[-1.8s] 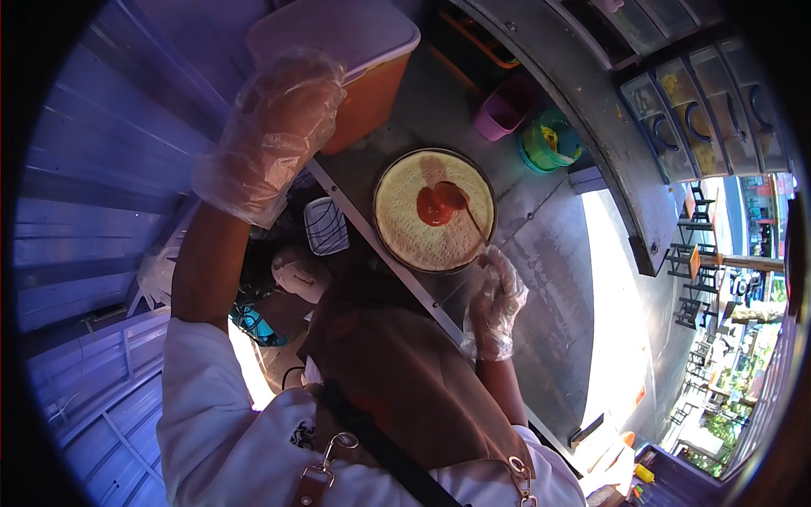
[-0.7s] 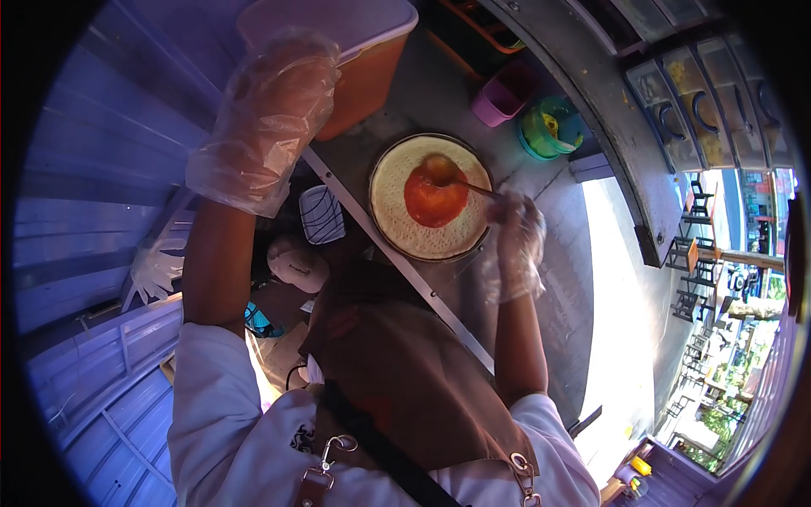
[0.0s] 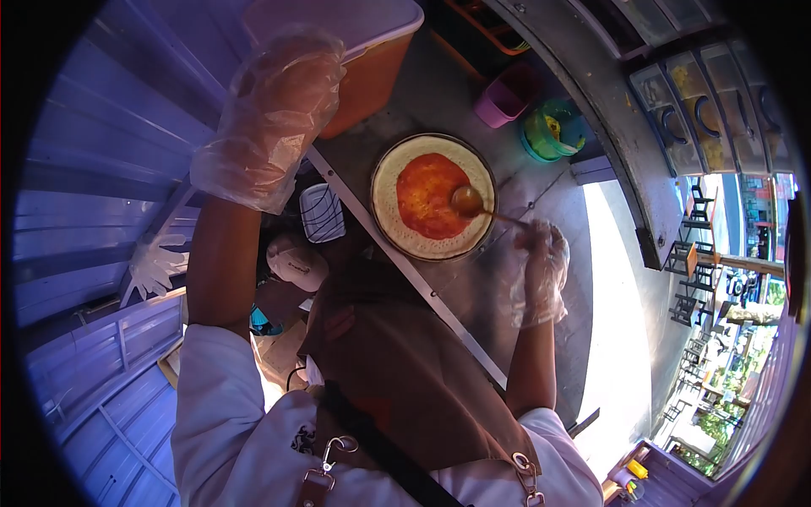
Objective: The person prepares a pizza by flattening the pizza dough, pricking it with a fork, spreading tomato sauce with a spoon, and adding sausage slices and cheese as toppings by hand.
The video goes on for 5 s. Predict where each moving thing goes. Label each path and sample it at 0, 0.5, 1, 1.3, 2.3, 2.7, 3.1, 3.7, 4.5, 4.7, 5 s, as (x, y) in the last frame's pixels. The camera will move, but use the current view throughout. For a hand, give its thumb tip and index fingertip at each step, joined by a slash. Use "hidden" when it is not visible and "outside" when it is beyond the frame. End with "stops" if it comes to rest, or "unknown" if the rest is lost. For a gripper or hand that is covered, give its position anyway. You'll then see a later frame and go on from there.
metal sauce ladle: (489, 213) (443, 197) (496, 193) (464, 158) (450, 239) (421, 178) (475, 175) (481, 170) (488, 227) (495, 196) (491, 217)
right hand: (540, 222)/(528, 223) (492, 190)/(483, 185) (546, 201)/(535, 202) (503, 153)/(500, 152) (498, 251)/(491, 242) (447, 171)/(448, 160) (525, 171)/(513, 176) (533, 175)/(521, 176) (539, 225)/(527, 223) (545, 205)/(532, 204) (528, 247)/(517, 243)

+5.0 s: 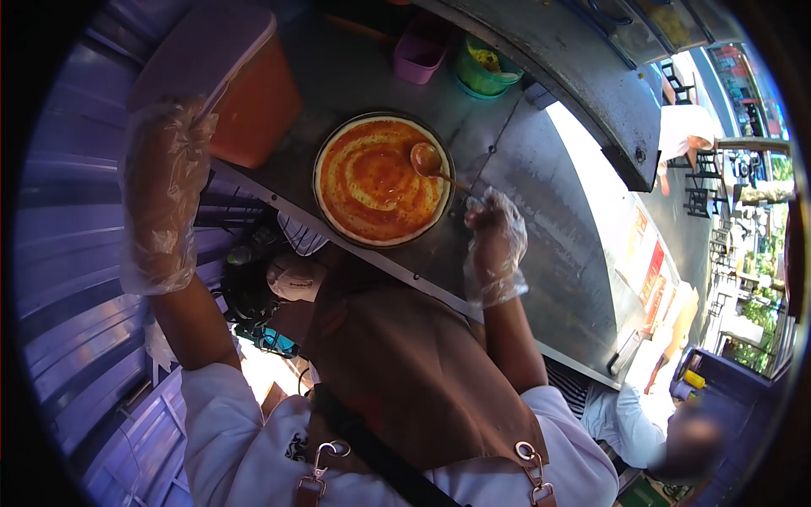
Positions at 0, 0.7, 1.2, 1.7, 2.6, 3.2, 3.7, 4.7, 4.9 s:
metal sauce ladle: (447, 179) (433, 200) (440, 211) (372, 155) (413, 163) (399, 195) (451, 64) hidden hidden
left hand: (205, 123)/(192, 106) (205, 138)/(180, 109) (198, 125)/(185, 106) (203, 126)/(186, 117) (202, 124)/(191, 124) (201, 123)/(184, 114) (197, 127)/(178, 122) unknown
right hand: (498, 197)/(485, 196) (486, 227)/(477, 220) (497, 212)/(488, 206) (420, 137)/(414, 147) (467, 172)/(456, 167) (451, 228)/(439, 217) (480, 105)/(483, 102) (605, 174)/(592, 120) unknown

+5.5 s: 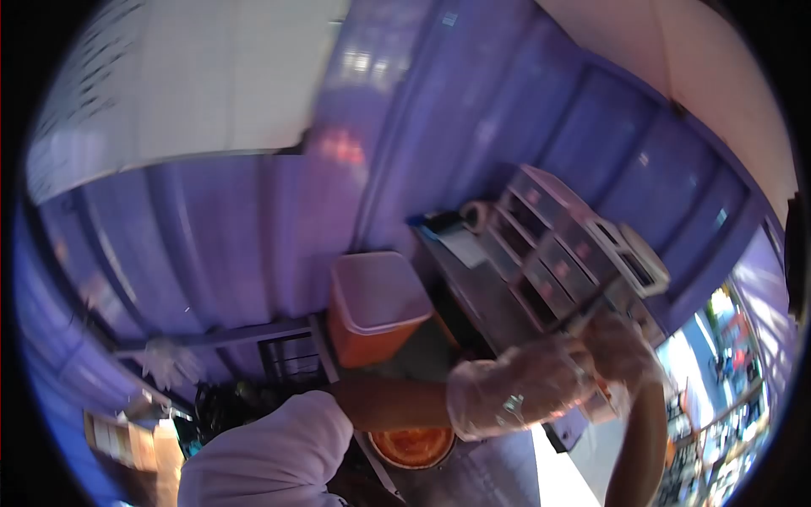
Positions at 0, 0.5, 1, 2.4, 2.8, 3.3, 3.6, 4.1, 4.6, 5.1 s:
clear plastic sausage drawer with blue handle: (608, 387) (590, 379) (597, 370) (596, 357) stops
handful of sausage slices: hidden hidden hidden (444, 418) (438, 428) (437, 428) (429, 436) (433, 422) (438, 417) (428, 429)
left hand: (565, 390)/(586, 374) (540, 344)/(573, 343) (557, 379)/(584, 364) (415, 404)/(415, 398) (430, 413)/(431, 408) (429, 417)/(433, 415) (409, 441)/(413, 435) (431, 420)/(433, 418) (425, 403)/(423, 400) (428, 420)/(426, 406)
right hand: (586, 340)/(588, 336) (587, 370)/(583, 360) (601, 350)/(592, 344) (443, 415)/(440, 415) (438, 424)/(439, 422) (435, 433)/(437, 426) (437, 446)/(437, 434) (440, 421)/(439, 420) (443, 413)/(442, 415) (440, 411)/(434, 413)

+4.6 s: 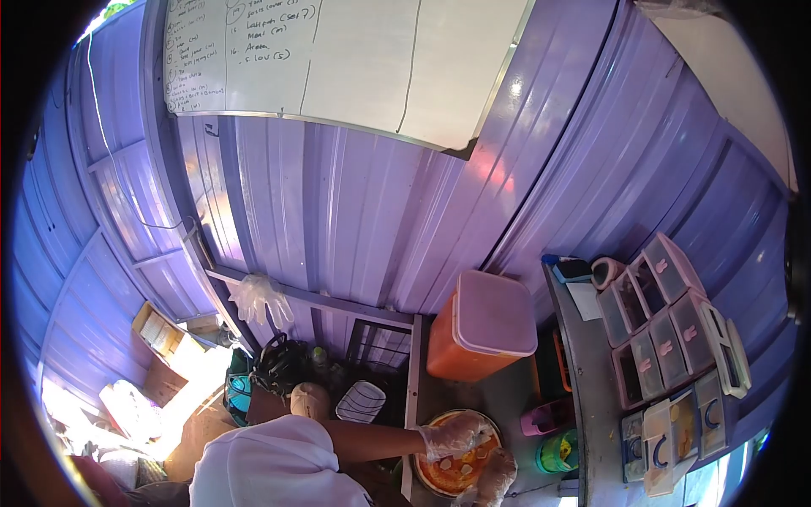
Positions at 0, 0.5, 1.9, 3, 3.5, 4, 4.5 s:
handful of sausage slices: (489, 454) (476, 461) (489, 470) (472, 477) (481, 458) (470, 447) (453, 453)
left hand: (486, 436)/(486, 433) (480, 453)/(485, 439) (443, 466)/(456, 453) (442, 466)/(451, 461) (445, 454)/(467, 447) (480, 438)/(485, 434) (472, 428)/(474, 421)
right hand: (495, 453)/(494, 454) (495, 449)/(489, 449) (509, 461)/(508, 460) (486, 474)/(484, 471) (495, 457)/(497, 455) (488, 455)/(492, 445) (501, 438)/(509, 432)

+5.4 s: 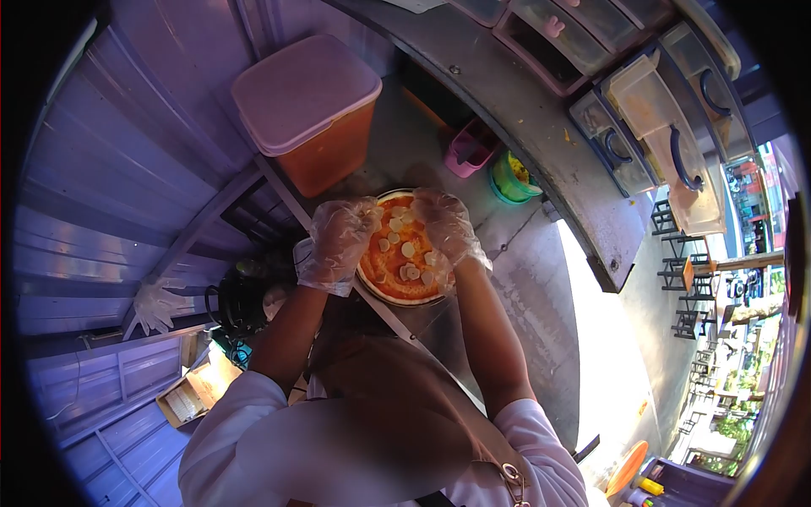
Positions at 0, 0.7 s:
clear plastic sausage drawer with blue handle: (668, 147) (692, 151)
left hand: (377, 214)/(374, 212) (679, 198)/(712, 158)
right hand: (422, 203)/(418, 198) (770, 159)/(757, 145)

